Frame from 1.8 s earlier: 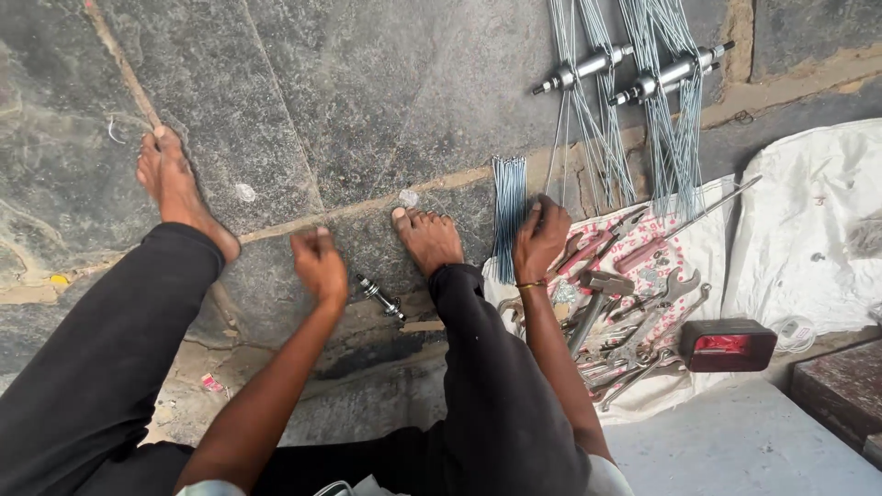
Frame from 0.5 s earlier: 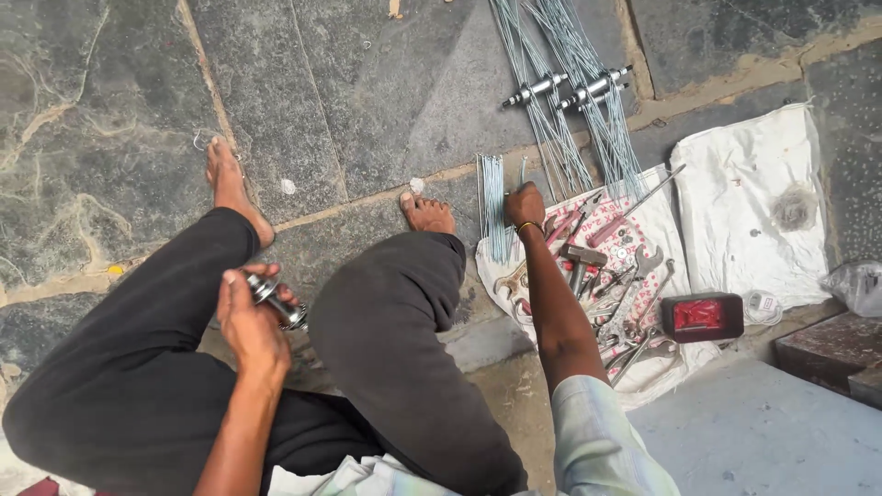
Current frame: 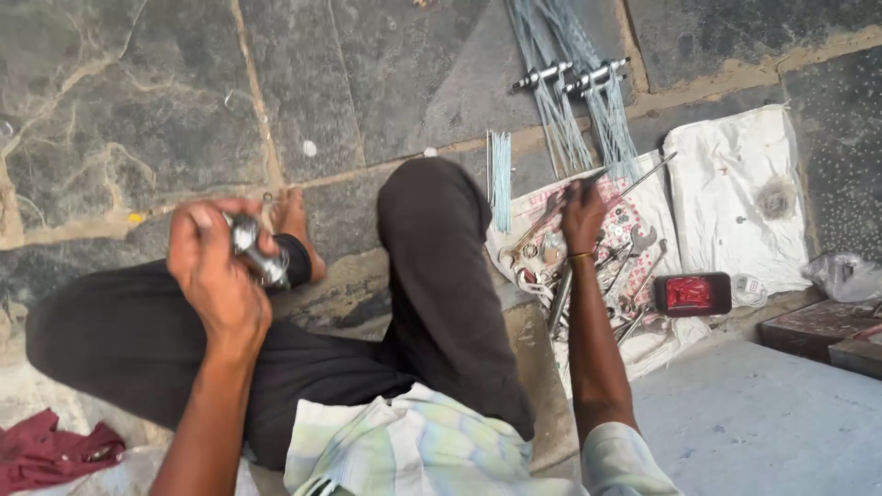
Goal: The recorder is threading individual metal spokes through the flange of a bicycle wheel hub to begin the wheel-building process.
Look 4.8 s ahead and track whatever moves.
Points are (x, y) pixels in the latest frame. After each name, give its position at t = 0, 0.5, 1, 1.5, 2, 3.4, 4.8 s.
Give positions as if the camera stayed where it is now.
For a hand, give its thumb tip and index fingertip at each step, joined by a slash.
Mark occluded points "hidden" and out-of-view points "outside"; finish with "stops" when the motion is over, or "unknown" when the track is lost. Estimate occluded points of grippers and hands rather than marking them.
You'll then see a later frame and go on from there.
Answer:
silver bicycle wheel hub: (256, 251) (302, 178) (292, 168) (326, 145) (339, 139) (348, 145) (359, 140)
bunch of metal spokes: (582, 186) (553, 160) (467, 82) (490, 90) (517, 100) (511, 90) (357, 72)
left hand: (200, 204)/(227, 212) (293, 123)/(320, 141) (291, 126)/(329, 125) (348, 134)/(361, 129) (368, 134)/(373, 124) (388, 135)/(380, 119) (385, 125)/(387, 105)
right hand: (580, 176)/(577, 182) (702, 74)/(683, 72) (465, 75)/(481, 54) (473, 78)/(503, 71) (511, 85)/(539, 80) (489, 79)/(514, 71) (395, 111)/(391, 100)

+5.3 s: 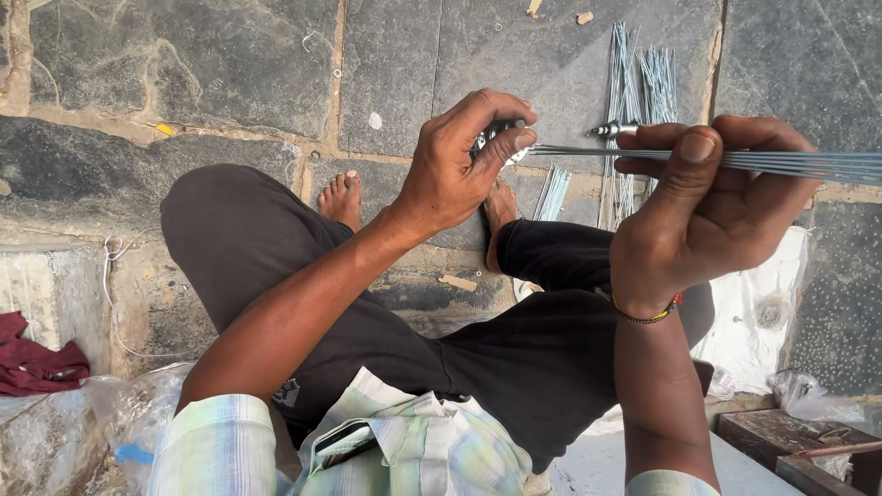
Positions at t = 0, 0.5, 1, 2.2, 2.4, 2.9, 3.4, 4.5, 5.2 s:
bunch of metal spokes: (717, 158) (610, 79) (714, 170) (686, 181) (685, 189) (644, 192) (648, 203) (698, 134) (627, 168)
left hand: (530, 139)/(529, 123) (537, 153)/(538, 137) (526, 133)/(534, 120) (534, 142)/(535, 126) (535, 143)/(535, 127) (539, 152)/(536, 139) (537, 153)/(535, 143) (523, 135)/(533, 118) (527, 138)/(535, 121)
right hand: (708, 132)/(723, 133) (589, 120)/(607, 115) (700, 138)/(717, 140) (654, 150)/(683, 141) (650, 158)/(682, 149) (600, 154)/(623, 146) (606, 160)/(626, 155) (657, 124)/(658, 102) (580, 143)/(600, 120)

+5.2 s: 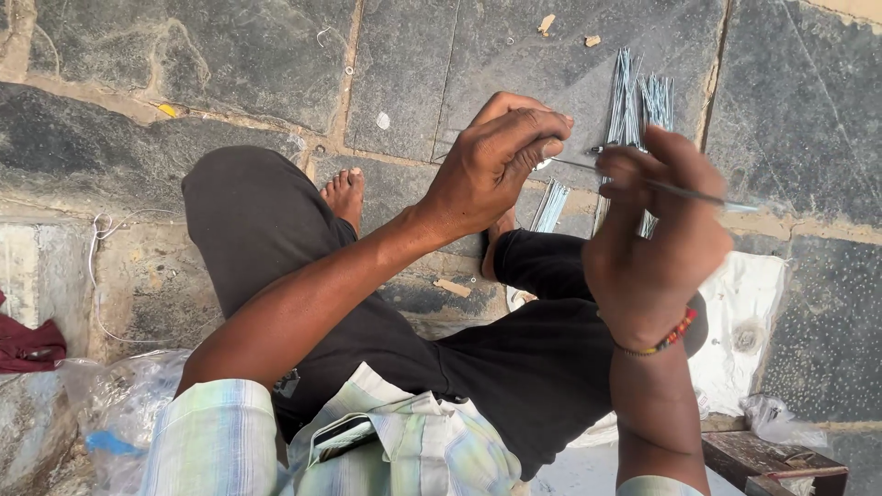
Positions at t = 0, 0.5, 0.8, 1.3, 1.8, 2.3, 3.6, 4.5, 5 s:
silver bicycle wheel hub: (542, 160) (543, 155) (548, 159) (552, 122) (559, 101) (550, 144) (550, 196) (560, 187) (560, 189)
bunch of metal spokes: (668, 189) (727, 204) hidden hidden hidden hidden hidden hidden hidden
bunch of metal spokes: hidden hidden hidden hidden hidden (751, 198) (659, 130) (727, 268) (697, 250)
left hand: (559, 149)/(568, 133) (558, 148)/(569, 134) (555, 143)/(565, 133) (548, 108)/(520, 83) (549, 99)/(523, 78) (573, 127)/(569, 111) (600, 197)/(598, 182) (598, 182)/(601, 167) (594, 182)/(597, 169)
right hand: (623, 159)/(646, 139) (710, 173)/(732, 152) (582, 176)/(624, 136) (581, 235)/(586, 237) (555, 245)/(565, 242) (710, 192)/(717, 198) (675, 184)/(692, 185) (667, 234)/(686, 230) (633, 222)/(649, 218)

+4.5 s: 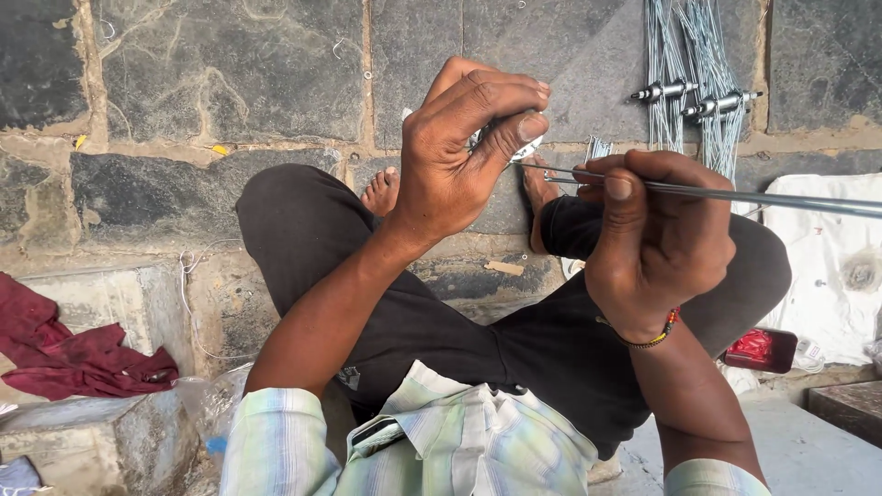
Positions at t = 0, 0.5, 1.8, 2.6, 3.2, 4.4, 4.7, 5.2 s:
silver bicycle wheel hub: (504, 143) (508, 145) (511, 153) (498, 148) (504, 151) (363, 76) (375, 76) (414, 46)
bunch of metal spokes: (696, 190) (659, 178) (693, 171) (748, 147) (688, 148) hidden hidden hidden
left hand: (543, 128)/(543, 112) (540, 129)/(540, 116) (546, 139)/(545, 123) (529, 130)/(532, 115) (538, 135)/(540, 119) (335, 82)/(361, 88) (347, 77)/(368, 85) (373, 35)/(377, 37)
right hand: (623, 168)/(643, 158) (583, 163)/(600, 154) (606, 151)/(628, 143) (774, 144)/(717, 134) (589, 129)/(585, 146) (628, 200)/(631, 199) (621, 192)/(630, 187) (614, 195)/(619, 189)

